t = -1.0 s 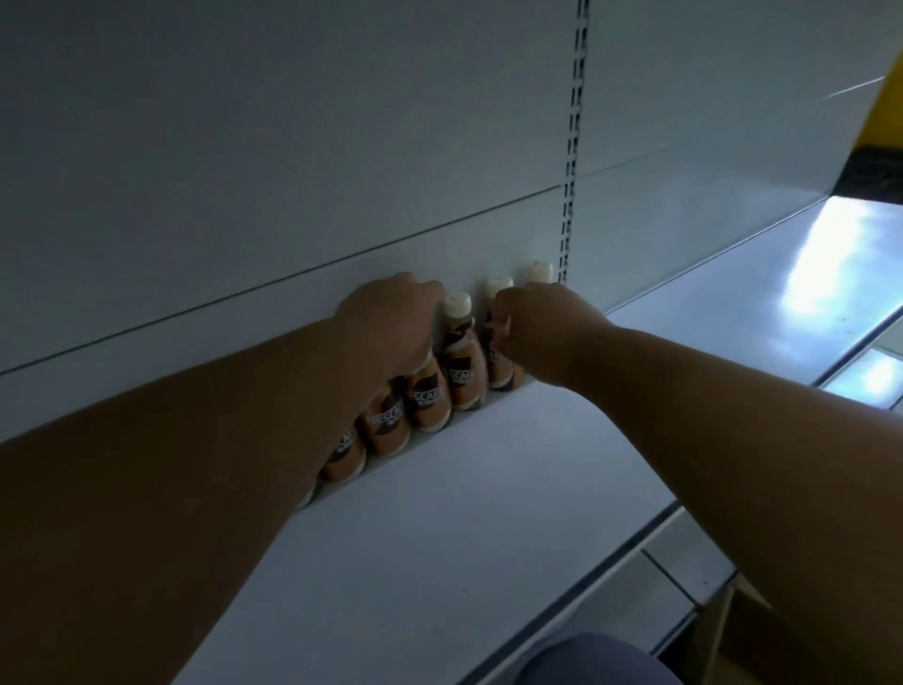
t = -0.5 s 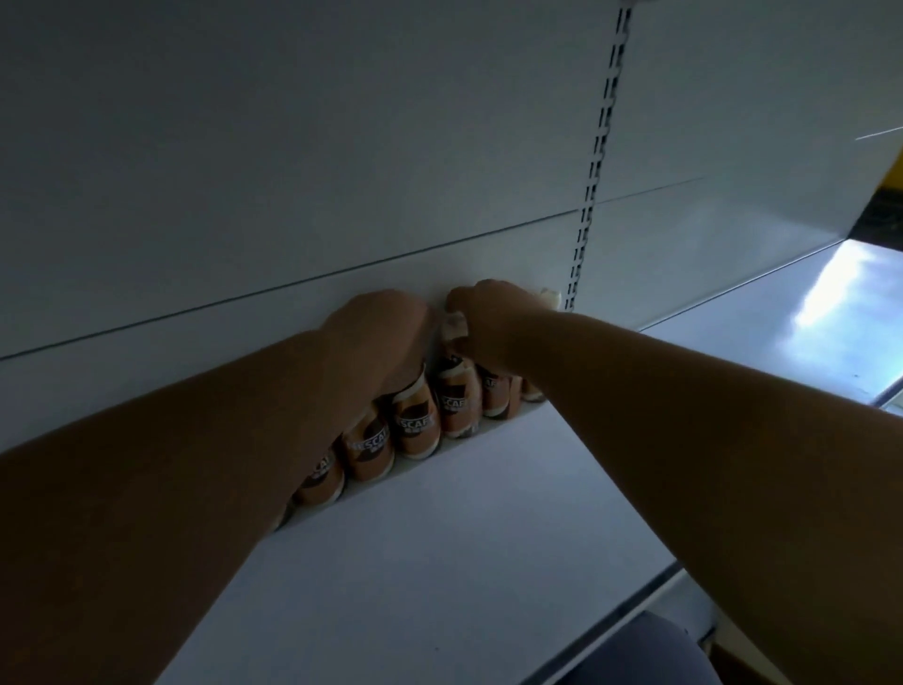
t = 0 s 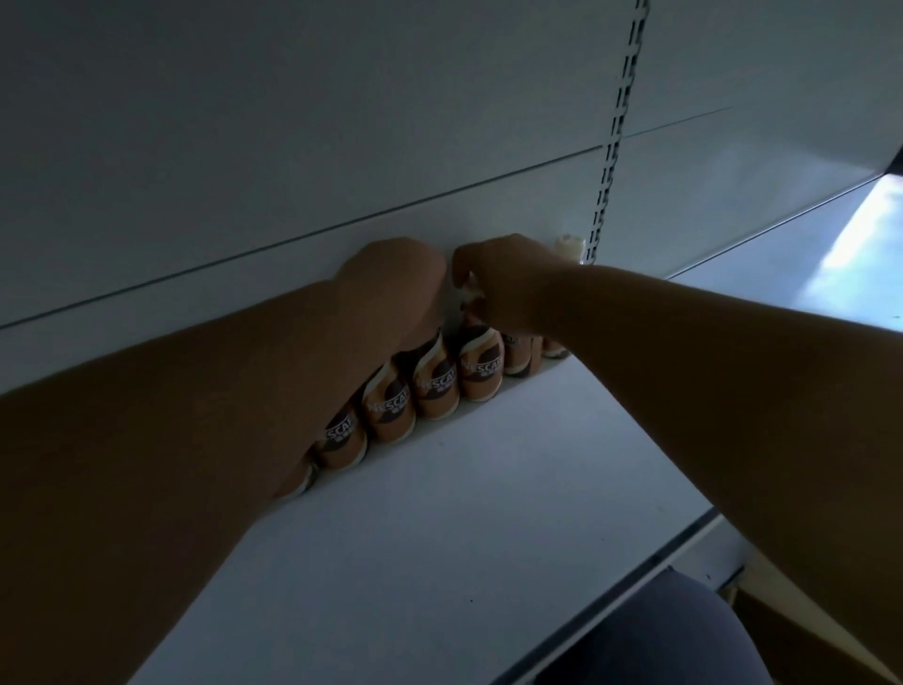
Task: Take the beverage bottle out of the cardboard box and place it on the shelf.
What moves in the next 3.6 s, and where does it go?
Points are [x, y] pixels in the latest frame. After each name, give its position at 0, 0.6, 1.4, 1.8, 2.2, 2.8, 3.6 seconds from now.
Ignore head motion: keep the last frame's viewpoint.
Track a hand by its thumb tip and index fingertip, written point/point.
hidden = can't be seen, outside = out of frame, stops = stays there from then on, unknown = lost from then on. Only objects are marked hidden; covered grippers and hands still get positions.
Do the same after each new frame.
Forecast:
brown Nescafe coffee bottle: [478, 354] [475, 350] [503, 349] stops
brown Nescafe coffee bottle: [519, 350] [519, 350] [523, 326] [528, 329] [537, 332] [527, 329] [544, 339]
brown Nescafe coffee bottle: [556, 345] [556, 345] [565, 309] [572, 310] [577, 318] [562, 313] [570, 314]
left hand: [436, 299]/[423, 288] [436, 300]/[425, 282] [524, 258]/[531, 249] [554, 270]/[544, 257] [557, 264]/[538, 255] [542, 268]/[530, 263] [557, 265]/[547, 238]
right hand: [471, 297]/[457, 276] [470, 290]/[449, 269] [571, 267]/[546, 233] [568, 260]/[567, 232] [575, 257]/[562, 246] [562, 260]/[545, 238] [566, 271]/[563, 216]

